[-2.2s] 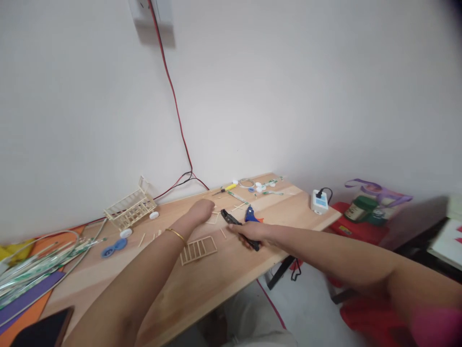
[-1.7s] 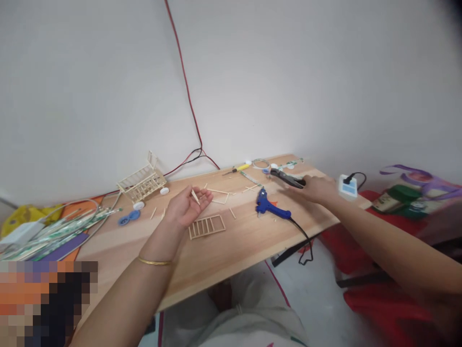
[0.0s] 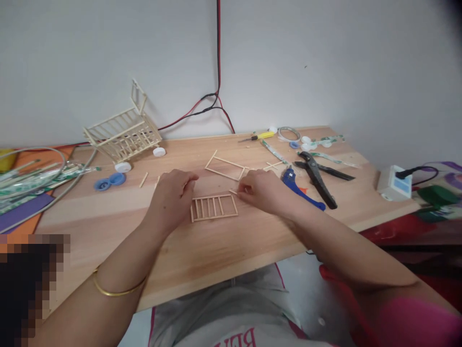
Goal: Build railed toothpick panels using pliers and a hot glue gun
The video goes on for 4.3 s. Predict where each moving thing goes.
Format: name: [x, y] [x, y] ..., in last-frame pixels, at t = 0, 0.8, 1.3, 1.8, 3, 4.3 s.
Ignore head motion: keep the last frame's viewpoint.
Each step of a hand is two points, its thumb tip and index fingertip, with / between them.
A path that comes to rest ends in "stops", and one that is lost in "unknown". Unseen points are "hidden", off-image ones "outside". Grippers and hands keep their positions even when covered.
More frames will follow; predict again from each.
short wooden stick: [233, 192] [227, 200] [222, 201] [225, 201] [221, 198] [223, 221]
left hand: [195, 183]/[202, 180] [211, 203]/[214, 202] [220, 216]/[219, 206] [223, 217]/[221, 217] [211, 193]/[211, 197] [233, 221]/[226, 218]
right hand: [241, 191]/[243, 193] [230, 204]/[228, 198] [227, 204]/[227, 201] [229, 204]/[232, 208] [231, 205]/[232, 205] [302, 202]/[298, 183]

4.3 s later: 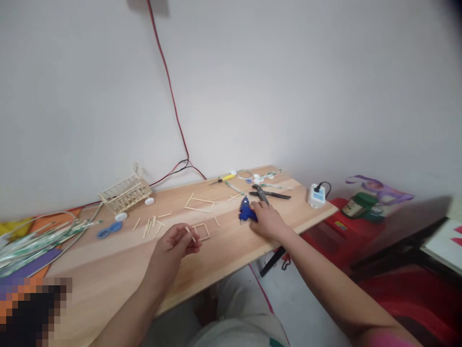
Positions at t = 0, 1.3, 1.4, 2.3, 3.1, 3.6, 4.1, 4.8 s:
blue hot glue gun: [247, 211] hidden hidden [283, 223] [255, 232] [256, 232] [256, 230] [255, 228]
short wooden stick: [191, 232] [200, 190] [222, 174] [236, 203] [214, 216] [216, 216] [215, 216] [210, 209]
clear wrapper with green print: [235, 188] [204, 233] [219, 204] [247, 181] stops
left hand: [194, 230]/[193, 233] [205, 191]/[206, 196] [224, 174]/[225, 178] [237, 205]/[235, 206] [215, 217]/[215, 219] [218, 216]/[218, 219] [216, 216]/[217, 218] [208, 214]/[210, 216]

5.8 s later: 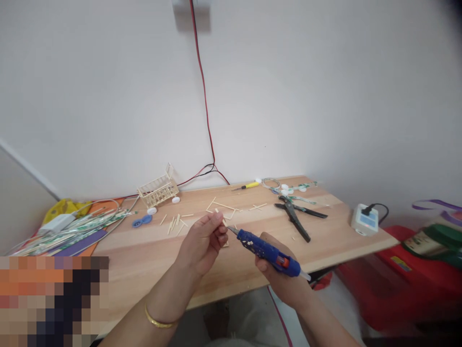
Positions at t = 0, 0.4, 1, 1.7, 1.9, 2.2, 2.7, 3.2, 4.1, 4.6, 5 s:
blue hot glue gun: [267, 253] [267, 253] [268, 231] [280, 227] stops
short wooden stick: [222, 220] [222, 219] [219, 219] [223, 233] [220, 236] [222, 243] [233, 262] [224, 238] stops
left hand: [224, 214]/[220, 221] [225, 215]/[221, 221] [225, 219]/[219, 224] [226, 231]/[221, 235] [219, 232]/[213, 235] [217, 239]/[212, 240] [228, 276]/[229, 275] [215, 248]/[215, 235] stops
right hand: [255, 257]/[261, 262] [254, 257]/[261, 263] [263, 242]/[274, 237] [229, 232]/[229, 235] [227, 233]/[221, 233] [226, 244]/[217, 244] [234, 264]/[224, 264] [223, 239]/[220, 243] [221, 241]/[223, 243] stops

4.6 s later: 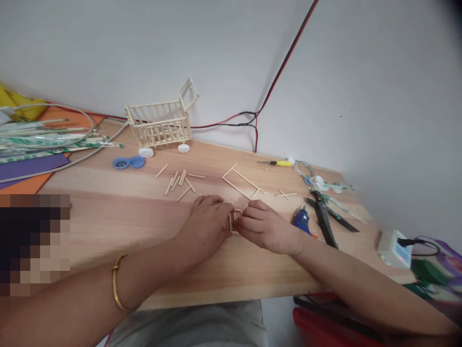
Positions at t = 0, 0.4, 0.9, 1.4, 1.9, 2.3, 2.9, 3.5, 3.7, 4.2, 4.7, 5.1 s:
blue hot glue gun: [302, 221] [302, 221] [302, 221] [302, 221] [297, 228] [297, 227] [297, 221] [302, 286] [303, 287] [307, 291] [309, 294] [320, 303]
short wooden stick: [183, 195] [183, 195] [183, 195] hidden hidden hidden [266, 233] [278, 268] [277, 268] [284, 272] [288, 275] [278, 262]
left hand: [226, 229]/[232, 219] [227, 229]/[233, 218] [227, 231]/[234, 216] [195, 182]/[188, 186] [194, 183]/[189, 188] [193, 188]/[189, 192] [278, 243]/[266, 237] [279, 278]/[277, 282] [281, 278]/[279, 282] [285, 282]/[283, 287] [287, 285]/[290, 293] [286, 274]/[278, 272]
right hand: [239, 229]/[240, 232] [236, 230]/[240, 233] [242, 229]/[236, 227] [303, 248]/[291, 241] [343, 276]/[327, 263] [331, 263]/[318, 251] [325, 250]/[322, 237] outside/[326, 346] outside/[323, 343] [319, 346]/[324, 343] [314, 339]/[329, 346] outside

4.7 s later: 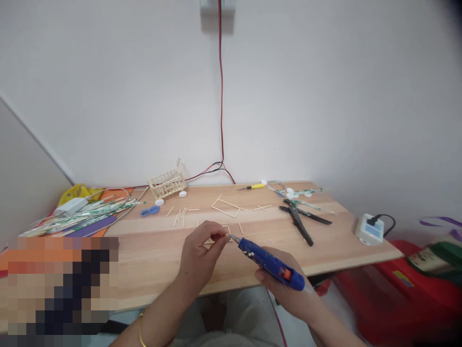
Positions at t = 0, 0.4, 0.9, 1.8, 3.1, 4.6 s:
blue hot glue gun: [271, 263] [273, 263] [270, 268] [265, 265] [282, 227] [282, 227]
short wooden stick: [228, 232] [221, 226] [220, 227] [222, 228] [244, 240] [228, 229]
left hand: [226, 235]/[228, 239] [223, 229]/[221, 230] [220, 221]/[218, 225] [223, 222]/[219, 228] [247, 236]/[244, 233] [226, 241]/[228, 220]
right hand: [254, 268]/[267, 275] [254, 268]/[265, 273] [252, 273]/[260, 272] [248, 268]/[265, 272] [249, 246]/[243, 244] [230, 232]/[230, 236]

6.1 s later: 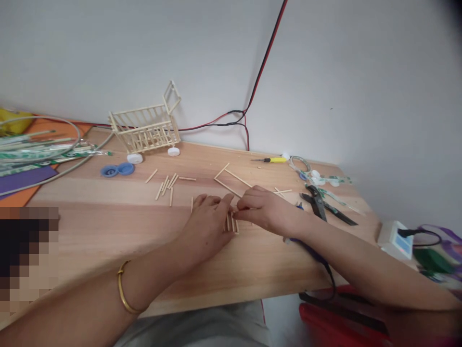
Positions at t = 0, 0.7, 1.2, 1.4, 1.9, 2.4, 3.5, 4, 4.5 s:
ladder-like toothpick panel: [229, 223] [217, 232] [217, 234] [219, 235] [220, 237] [221, 235] [220, 232] [222, 229] [221, 236]
left hand: [233, 234]/[239, 200] [207, 199]/[201, 177] [178, 200]/[179, 200] [171, 196]/[173, 199] [182, 200]/[162, 223] [190, 210]/[179, 222] [194, 210]/[190, 218] unknown
right hand: [240, 218]/[234, 220] [237, 246]/[234, 209] [231, 240]/[230, 215] [230, 240]/[229, 217] [231, 241]/[229, 215] [232, 240]/[229, 213] [231, 236]/[230, 215] [234, 234]/[233, 214] [234, 233]/[235, 209]

